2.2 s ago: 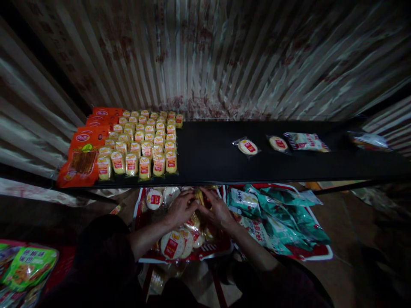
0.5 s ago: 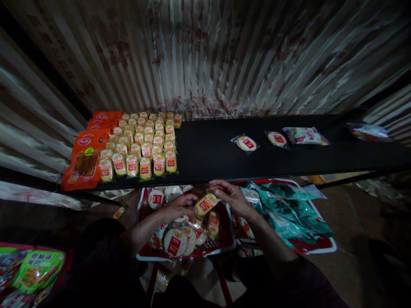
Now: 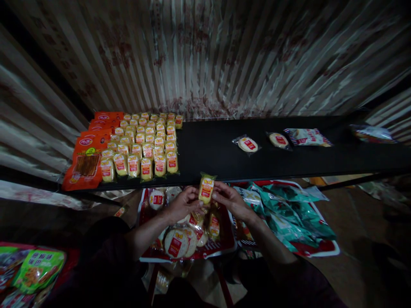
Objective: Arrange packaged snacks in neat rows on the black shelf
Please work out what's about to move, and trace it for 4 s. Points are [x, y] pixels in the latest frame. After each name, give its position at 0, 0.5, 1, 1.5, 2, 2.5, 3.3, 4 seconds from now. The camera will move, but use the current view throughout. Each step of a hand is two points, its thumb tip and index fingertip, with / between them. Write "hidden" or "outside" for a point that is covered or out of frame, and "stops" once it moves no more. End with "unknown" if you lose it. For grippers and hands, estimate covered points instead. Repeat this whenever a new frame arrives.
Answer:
yellow wrapped cake with red label: [206, 189] [207, 182] [206, 161] [207, 157] [207, 158] [200, 157] [200, 155] [205, 158]
left hand: [206, 204]/[201, 197] [206, 196]/[204, 190] [204, 175]/[202, 164] [205, 171]/[202, 157] [209, 175]/[203, 156] [204, 168]/[205, 162] [204, 166]/[203, 155] [204, 176]/[202, 157]
right hand: [212, 195]/[206, 185] [213, 190]/[207, 183] [211, 168]/[207, 164] [211, 164]/[209, 158] [210, 165]/[210, 156] [208, 166]/[205, 156] [208, 166]/[204, 157] [206, 164]/[204, 160]

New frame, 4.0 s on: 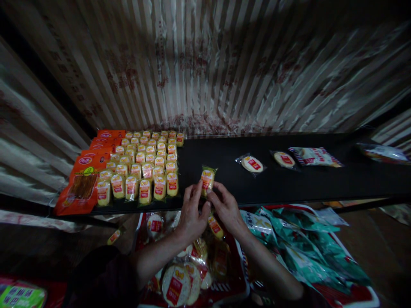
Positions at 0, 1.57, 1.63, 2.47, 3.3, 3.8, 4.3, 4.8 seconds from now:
yellow wrapped cake with red label: [207, 181] [186, 143] [185, 143] [182, 143] stops
left hand: [207, 203]/[203, 180] [191, 151]/[192, 147] [191, 150]/[191, 146] [191, 148]/[189, 147] [190, 147]/[190, 145] [190, 148]/[188, 146] [192, 150]/[192, 147] [190, 151]/[191, 149]
right hand: [208, 189]/[206, 183] [189, 149]/[188, 145] [189, 148]/[187, 145] [188, 150]/[185, 144] [189, 150]/[183, 143] stops

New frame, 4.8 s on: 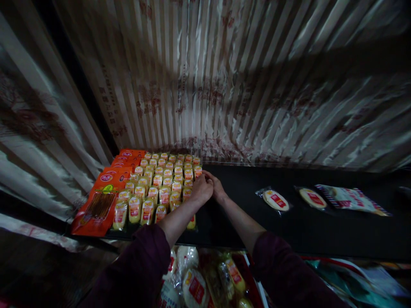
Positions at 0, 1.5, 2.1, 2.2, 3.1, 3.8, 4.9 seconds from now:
yellow wrapped cake with red label: hidden hidden hidden hidden [224, 286] [225, 278] [225, 253]
left hand: [208, 181]/[208, 178] [229, 229]/[230, 221] [215, 295]/[225, 272] [208, 304]/[218, 271] [211, 270]/[219, 267] [218, 273]/[214, 252] [220, 260]/[217, 255]
right hand: [205, 177]/[198, 172] [221, 225]/[213, 211] [231, 281]/[220, 266] [227, 281]/[219, 271] [225, 288]/[217, 268] [232, 280]/[225, 259] [235, 284]/[223, 247]

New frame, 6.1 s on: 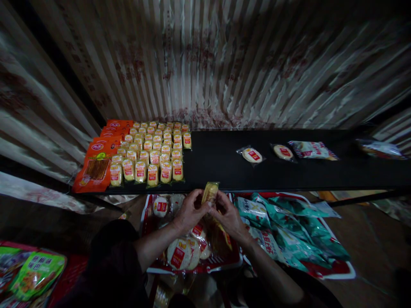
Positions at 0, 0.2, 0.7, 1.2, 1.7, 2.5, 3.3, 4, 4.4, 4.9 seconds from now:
yellow wrapped cake with red label: [209, 195] [206, 190] [203, 190] [205, 190] [206, 190] [208, 192] [212, 185] [196, 147] [192, 144] [187, 144]
left hand: [211, 204]/[209, 197] [207, 196]/[207, 194] [203, 194]/[204, 191] [204, 193]/[205, 192] [203, 194]/[204, 191] [210, 202]/[206, 192] [202, 200]/[211, 188] [199, 171]/[197, 154] [196, 158]/[194, 151] [197, 157]/[194, 150]
right hand: [207, 207]/[211, 191] [210, 204]/[212, 189] [211, 205]/[208, 194] [212, 205]/[209, 196] [214, 203]/[212, 195] [207, 211]/[206, 196] [213, 194]/[215, 182] [198, 154]/[198, 148] [194, 149]/[195, 145] [190, 150]/[192, 147]

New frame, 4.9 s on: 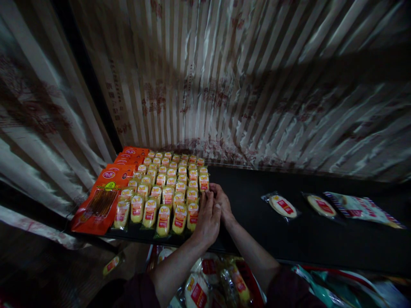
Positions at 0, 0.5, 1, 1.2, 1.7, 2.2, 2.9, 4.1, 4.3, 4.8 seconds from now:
right hand: [206, 190]/[208, 186] [208, 186]/[211, 180] [206, 184]/[207, 179] [206, 184]/[207, 179] [206, 183]/[207, 179] [212, 169]/[211, 169] [204, 161]/[205, 161] [204, 159]/[204, 160] [201, 160]/[204, 163] [207, 157]/[207, 163]

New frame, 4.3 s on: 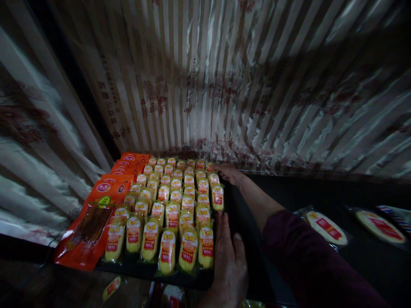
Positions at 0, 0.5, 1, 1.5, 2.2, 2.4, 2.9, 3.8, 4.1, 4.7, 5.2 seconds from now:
left hand: [234, 236]/[225, 215] [233, 236]/[225, 216] [234, 233]/[221, 213] [232, 233]/[217, 213] [234, 237]/[220, 216] [242, 245]/[233, 219] outside outside outside outside outside
right hand: [210, 166]/[214, 170] [217, 163]/[218, 170] [212, 180]/[216, 172] [209, 180]/[210, 172] [217, 185]/[221, 175] [233, 202]/[228, 194] outside outside outside outside outside

